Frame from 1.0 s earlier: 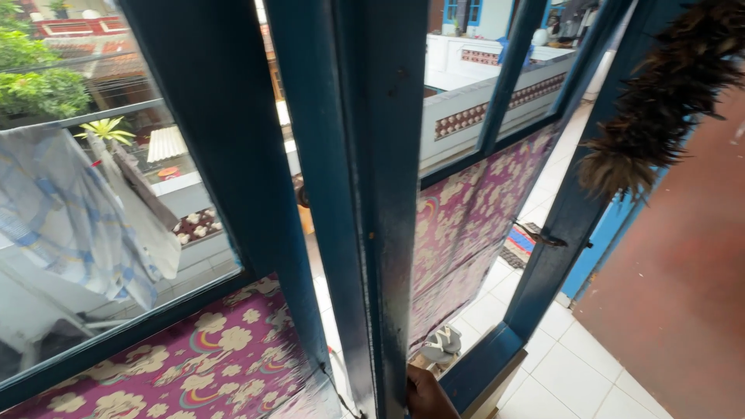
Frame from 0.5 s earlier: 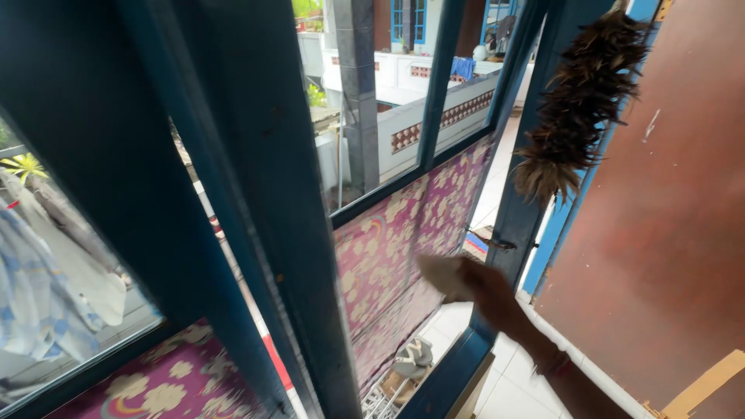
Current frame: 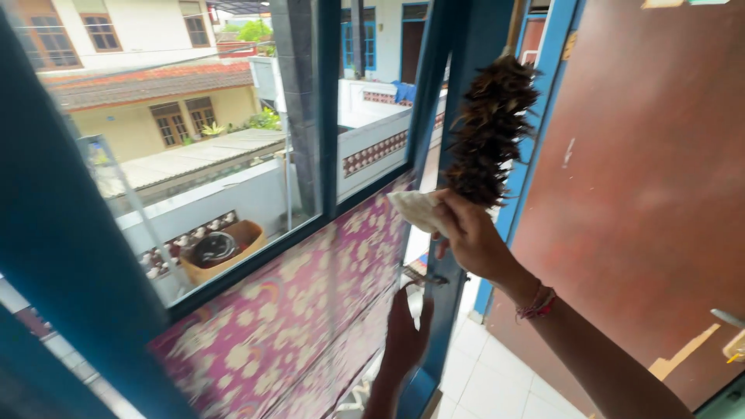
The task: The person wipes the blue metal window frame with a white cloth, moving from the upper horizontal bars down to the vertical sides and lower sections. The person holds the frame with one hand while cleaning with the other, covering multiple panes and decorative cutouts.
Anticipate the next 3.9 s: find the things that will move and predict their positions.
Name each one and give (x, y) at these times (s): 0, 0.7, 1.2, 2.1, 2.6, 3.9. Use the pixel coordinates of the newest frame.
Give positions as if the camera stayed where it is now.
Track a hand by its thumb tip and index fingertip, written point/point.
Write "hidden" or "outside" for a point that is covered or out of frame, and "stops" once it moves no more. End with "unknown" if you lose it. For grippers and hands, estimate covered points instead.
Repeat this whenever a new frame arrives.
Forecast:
white cloth: (419, 211) (453, 26) outside (443, 94) (438, 130) (447, 127)
brown feather duster: (491, 130) (527, 175) (529, 158) (561, 134) stops
left hand: (432, 305)/(416, 284) (500, 218)/(495, 216) (513, 221)/(515, 217) (541, 234)/(539, 213) (542, 246)/(543, 236) (530, 239)/(532, 220)
right hand: (435, 208)/(422, 205) (477, 38)/(468, 25) outside (455, 91)/(446, 86) (454, 140)/(444, 132) (464, 136)/(457, 133)

